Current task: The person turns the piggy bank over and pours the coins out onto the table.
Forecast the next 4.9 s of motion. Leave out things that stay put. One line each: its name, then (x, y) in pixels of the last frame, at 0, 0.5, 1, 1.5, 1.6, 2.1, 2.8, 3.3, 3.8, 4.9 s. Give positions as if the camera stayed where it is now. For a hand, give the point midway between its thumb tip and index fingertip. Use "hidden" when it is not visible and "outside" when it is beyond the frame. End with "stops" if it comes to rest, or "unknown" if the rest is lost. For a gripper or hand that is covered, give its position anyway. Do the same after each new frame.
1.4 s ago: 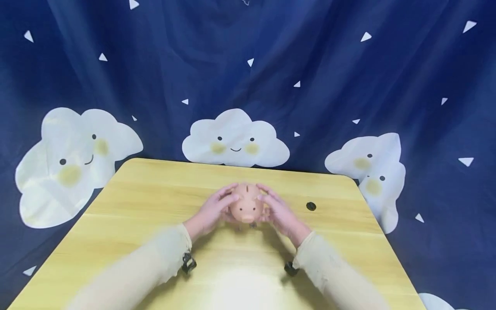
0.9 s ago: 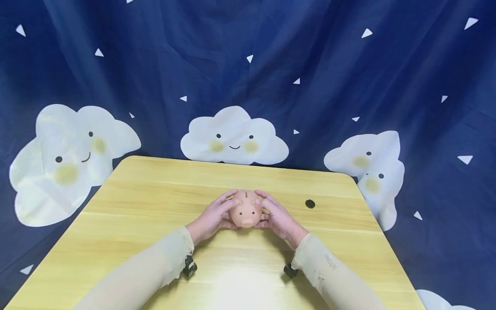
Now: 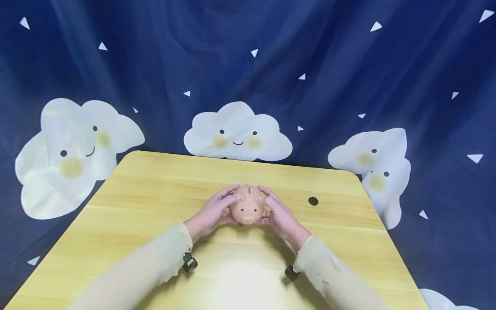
pink piggy bank: (248, 205) (258, 175) (250, 206) (249, 205) (249, 203) (251, 196) (248, 197) (243, 203) (247, 201) (249, 202)
left hand: (238, 192) (245, 171) (240, 188) (240, 188) (240, 188) (239, 183) (234, 187) (231, 192) (239, 181) (238, 188)
right hand: (257, 193) (268, 174) (259, 190) (259, 190) (259, 190) (260, 186) (254, 181) (250, 187) (256, 192) (259, 188)

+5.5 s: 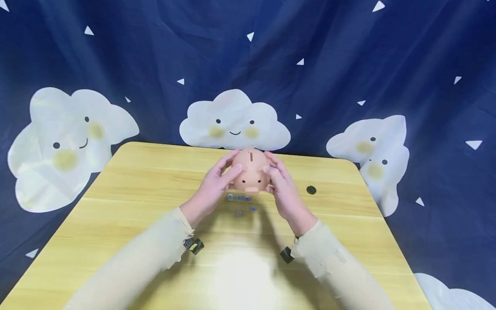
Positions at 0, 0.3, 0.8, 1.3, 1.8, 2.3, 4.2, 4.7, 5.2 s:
pink piggy bank: (251, 171) (246, 193) (252, 193) (241, 193) (246, 193) (248, 175) (248, 188) (246, 192) (245, 186)
left hand: (238, 164) (235, 180) (242, 175) (236, 175) (236, 178) (233, 170) (238, 171) (235, 179) (234, 171)
right hand: (261, 166) (256, 181) (263, 177) (253, 183) (256, 180) (252, 165) (258, 172) (258, 179) (255, 172)

